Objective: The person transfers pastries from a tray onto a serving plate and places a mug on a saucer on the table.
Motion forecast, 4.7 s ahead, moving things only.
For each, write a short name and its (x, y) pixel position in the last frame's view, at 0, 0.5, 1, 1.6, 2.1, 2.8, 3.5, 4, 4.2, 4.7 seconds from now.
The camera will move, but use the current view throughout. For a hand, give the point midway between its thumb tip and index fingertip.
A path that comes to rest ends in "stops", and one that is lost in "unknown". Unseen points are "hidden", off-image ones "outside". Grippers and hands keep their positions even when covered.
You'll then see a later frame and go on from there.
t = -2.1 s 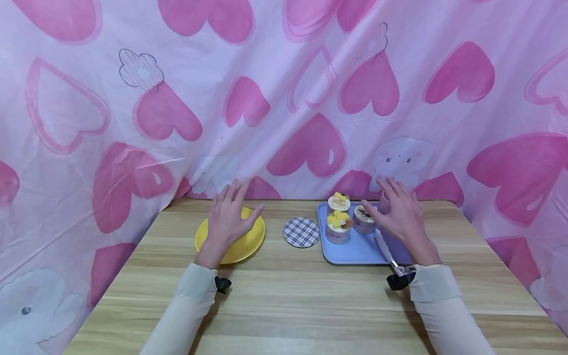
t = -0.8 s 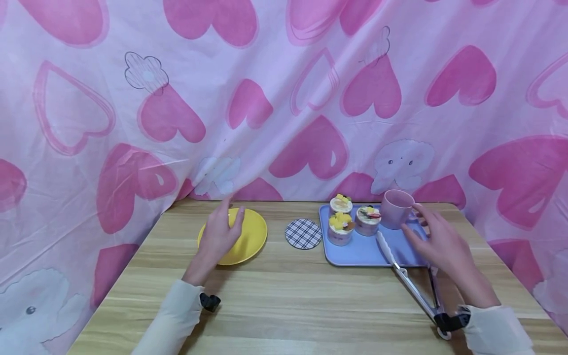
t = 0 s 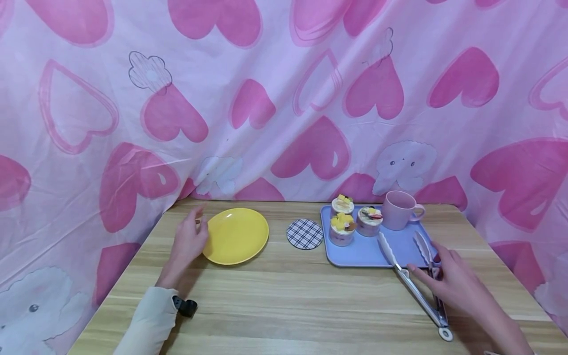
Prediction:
metal tongs with white tips: (421, 281) (421, 281) (421, 280) (423, 277) (427, 272) (423, 271) (418, 273) (413, 270) (410, 269) (401, 261)
left hand: (202, 214) (203, 221) (204, 224) stops
right hand: (426, 256) (424, 270) (427, 276) (426, 274) (426, 272) (423, 271) (416, 278) (407, 276) (403, 275) (394, 268)

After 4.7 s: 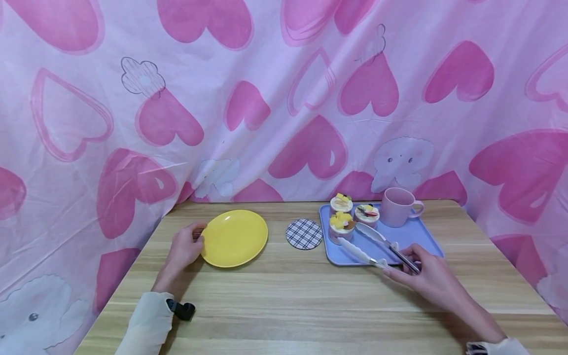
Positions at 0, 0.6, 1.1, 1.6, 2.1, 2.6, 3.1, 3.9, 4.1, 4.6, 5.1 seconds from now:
metal tongs with white tips: (394, 259) (383, 251) (381, 249) (380, 250) (379, 250) (375, 250) (368, 247) (351, 242) (347, 241) (337, 241) (332, 239)
cup pastry with yellow fruit topping: (342, 228) (342, 228) (341, 227) (342, 228) (340, 228) (336, 226) (328, 225) (313, 218) (310, 217) (300, 219) (296, 216)
right hand: (395, 265) (384, 255) (381, 253) (380, 253) (379, 254) (376, 253) (367, 251) (351, 244) (348, 245) (337, 247) (331, 243)

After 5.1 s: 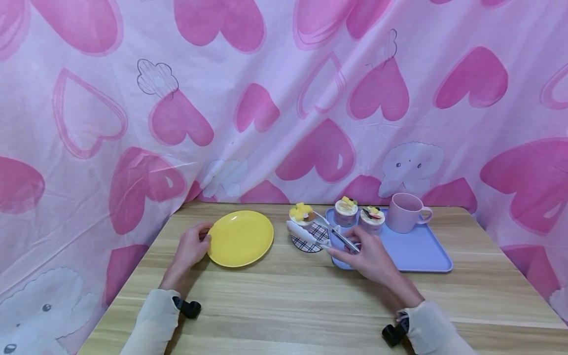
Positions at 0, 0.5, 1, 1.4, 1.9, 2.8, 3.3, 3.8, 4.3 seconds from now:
metal tongs with white tips: (337, 242) (331, 243) (323, 243) (317, 243) (311, 242) (303, 240) (298, 237) (292, 237) (288, 238)
cup pastry with yellow fruit topping: (302, 218) (296, 219) (287, 222) (282, 223) (276, 222) (268, 221) (263, 220) (258, 219) (257, 222)
right hand: (337, 246) (330, 246) (322, 248) (317, 249) (311, 248) (303, 247) (298, 245) (292, 245) (288, 245)

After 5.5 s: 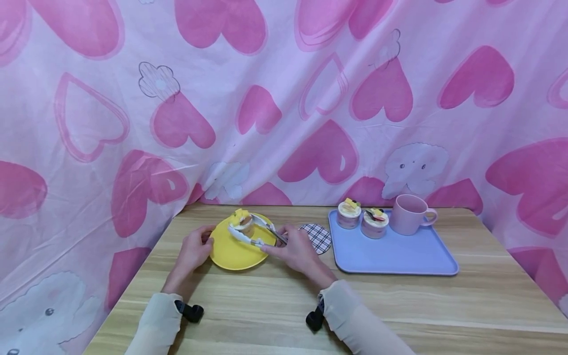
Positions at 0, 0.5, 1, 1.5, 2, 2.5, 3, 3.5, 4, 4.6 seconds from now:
metal tongs with white tips: (270, 239) (269, 239) (271, 239) (278, 244) (286, 242) (292, 239) (300, 235) (308, 233) (318, 230) (329, 232)
right hand: (269, 244) (268, 244) (271, 246) (279, 251) (286, 248) (293, 242) (300, 238) (309, 235) (322, 234) (332, 236)

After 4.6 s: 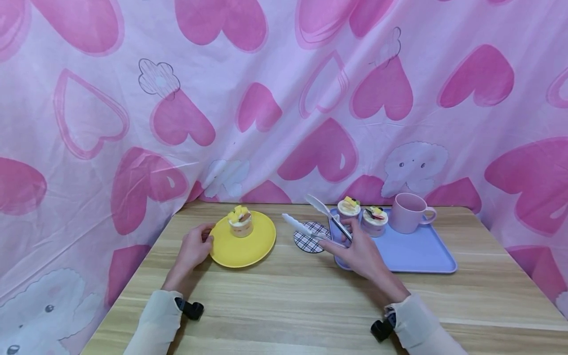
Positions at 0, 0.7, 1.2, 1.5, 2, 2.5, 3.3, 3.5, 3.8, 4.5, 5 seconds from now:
metal tongs with white tips: (328, 230) (346, 225) (355, 225) (362, 225) (373, 225) (381, 227) (393, 231) (396, 231) (399, 232) (401, 235) (403, 239)
right hand: (332, 234) (345, 235) (354, 236) (363, 233) (377, 230) (385, 231) (398, 236) (400, 236) (403, 237) (405, 241) (406, 244)

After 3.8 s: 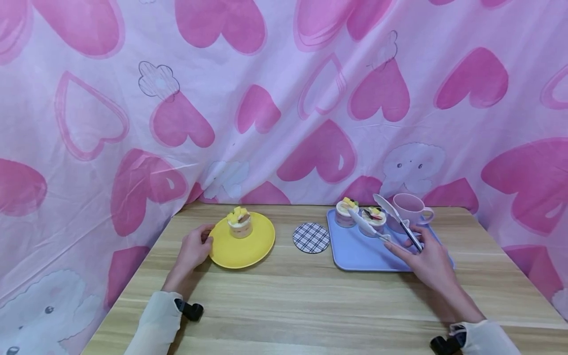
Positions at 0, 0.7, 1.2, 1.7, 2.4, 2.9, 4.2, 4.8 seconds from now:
cup pastry with mixed fruit and chocolate topping: (373, 221) (373, 221) (373, 221) (373, 221) (372, 221) (374, 217) (375, 205) (367, 206)

